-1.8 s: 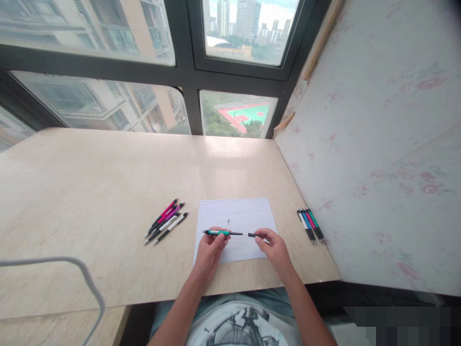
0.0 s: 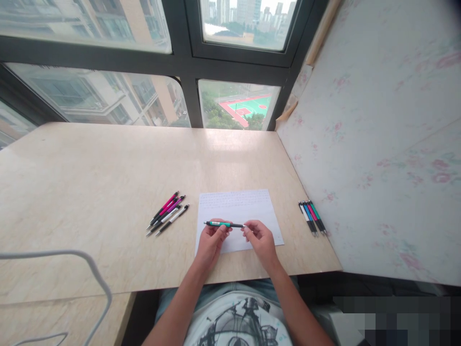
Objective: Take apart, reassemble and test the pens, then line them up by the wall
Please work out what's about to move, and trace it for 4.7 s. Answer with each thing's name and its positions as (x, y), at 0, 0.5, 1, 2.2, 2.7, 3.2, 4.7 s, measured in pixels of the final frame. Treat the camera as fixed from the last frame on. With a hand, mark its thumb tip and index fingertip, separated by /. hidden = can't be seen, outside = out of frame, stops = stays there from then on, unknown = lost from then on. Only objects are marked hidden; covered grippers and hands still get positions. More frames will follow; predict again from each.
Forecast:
green pen: (223, 224) (227, 227) (225, 226) (227, 226) (227, 227) (237, 228) (265, 219)
left hand: (226, 227)/(224, 224) (229, 229)/(230, 226) (227, 228)/(226, 225) (228, 229)/(227, 225) (228, 229)/(228, 226) (234, 233)/(233, 232) (226, 226)/(231, 230)
right hand: (245, 228)/(245, 227) (249, 224)/(246, 228) (246, 228)/(245, 229) (248, 227)/(247, 236) (245, 230)/(244, 241) (240, 237)/(239, 236) (261, 224)/(278, 205)

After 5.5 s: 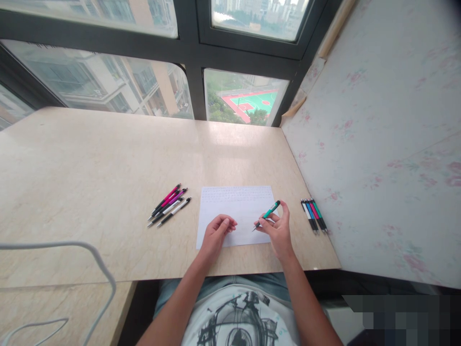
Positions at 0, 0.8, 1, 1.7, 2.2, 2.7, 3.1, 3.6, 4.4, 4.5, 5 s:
green pen: (267, 214) (270, 211) (278, 209) (274, 200) (272, 201) (273, 200) (273, 200) (272, 200) (263, 213) (260, 215) (260, 218)
right hand: (263, 219)/(280, 202) (264, 216)/(276, 199) (267, 206)/(269, 212) (263, 193)/(264, 204) (263, 193)/(267, 205) (263, 194)/(267, 205) (265, 193)/(267, 204) (264, 193)/(267, 204) (256, 209)/(265, 196) (254, 212)/(267, 197) (254, 214)/(264, 199)

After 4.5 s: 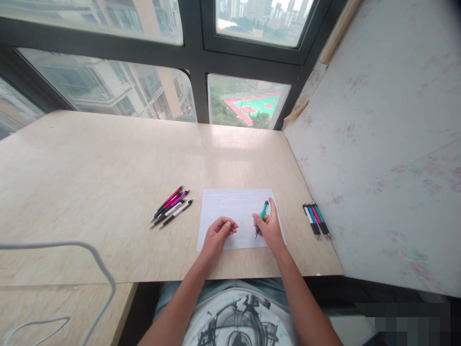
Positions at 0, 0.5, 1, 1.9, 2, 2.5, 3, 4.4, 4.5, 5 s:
green pen: (261, 218) (264, 221) (264, 223) (261, 226) (260, 224) (256, 222) (253, 221) (308, 215) stops
right hand: (256, 215)/(269, 201) (256, 217)/(267, 202) (256, 218)/(269, 202) (257, 221)/(260, 211) (257, 223)/(258, 214) (258, 223)/(258, 224) (259, 226)/(258, 226) (308, 224)/(309, 226) stops

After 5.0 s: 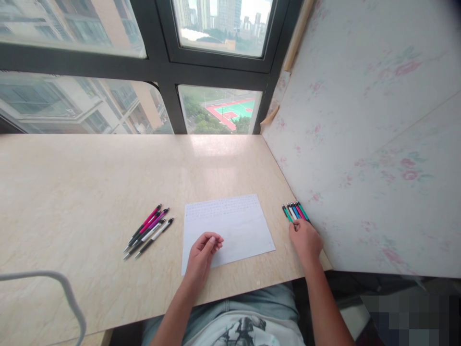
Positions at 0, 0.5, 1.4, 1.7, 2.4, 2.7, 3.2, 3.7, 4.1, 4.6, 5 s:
white pen: (155, 237) (155, 237) (159, 245) (164, 246) (218, 244) (216, 246) (214, 242) (215, 241) (215, 241) (211, 240) (207, 241)
silver pen tip cone: hidden hidden hidden hidden hidden hidden hidden (235, 239) (236, 239) (238, 236) (219, 221)
black pen grip sleeve: hidden hidden hidden hidden (231, 247) (230, 246) (227, 242) (227, 240) (227, 240) (222, 238) (215, 240)
left hand: (216, 238)/(218, 239) (215, 240)/(217, 239) (163, 246)/(165, 240) (172, 243)/(171, 244) (218, 248)/(218, 243) (222, 246)/(227, 244) (221, 242)/(226, 242) (220, 241)/(224, 240) (220, 241)/(224, 240) (216, 238)/(220, 237) (210, 240)/(214, 239)
right hand: (294, 225)/(294, 226) (283, 226)/(282, 227) (242, 244)/(241, 246) (241, 244)/(239, 246) (241, 239)/(240, 256) (240, 239)/(241, 257) (236, 240)/(236, 250) (237, 240)/(236, 245) (237, 239)/(236, 245) (241, 237)/(240, 236) (221, 223)/(218, 224)

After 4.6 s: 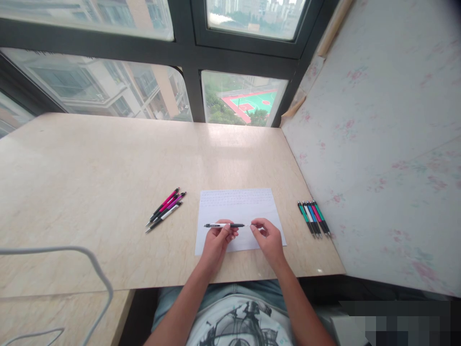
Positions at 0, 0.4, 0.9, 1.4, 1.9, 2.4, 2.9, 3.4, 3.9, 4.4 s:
white pen: (225, 226) (221, 226) (219, 226) (226, 228) (226, 225) (215, 222) (217, 222) (226, 226) stops
silver pen tip cone: (251, 226) (233, 209) (228, 211) stops
black pen grip sleeve: (236, 225) (231, 226) (228, 226) (239, 232) (248, 229) (238, 214) (230, 212) stops
black lower pen barrel: hidden hidden hidden hidden (239, 227) (227, 221) (230, 222) (240, 226) stops
left hand: (230, 225)/(233, 224) (225, 226)/(228, 225) (222, 226)/(226, 225) (233, 231)/(232, 229) (228, 227)/(230, 225) (215, 223)/(217, 221) (217, 224)/(219, 222) (227, 229)/(228, 226) stops
right hand: (254, 227)/(252, 226) (234, 211)/(232, 212) (234, 212)/(229, 209) (242, 234)/(239, 233) (252, 232)/(247, 230) (240, 218)/(238, 216) (247, 220)/(243, 220) (254, 220)/(245, 225) (241, 233)/(240, 234) (241, 231)/(241, 226)

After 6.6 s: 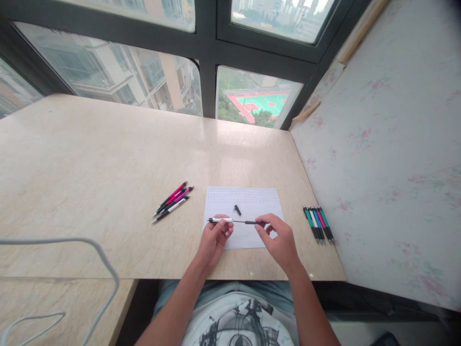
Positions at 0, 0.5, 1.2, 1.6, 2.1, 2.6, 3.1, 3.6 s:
black lower pen barrel: (253, 222) (255, 221) (254, 221) (251, 215) (240, 208) stops
left hand: (225, 221)/(228, 219) (223, 221)/(225, 219) (223, 221)/(225, 219) (222, 221)/(224, 218) (224, 221)/(227, 219) (232, 224)/(234, 222) stops
right hand: (259, 226)/(256, 223) (262, 225)/(259, 222) (263, 226)/(259, 224) (257, 217)/(254, 217) (256, 209)/(250, 212) (254, 225)/(251, 226) (254, 228)/(250, 227) (253, 229)/(250, 230)

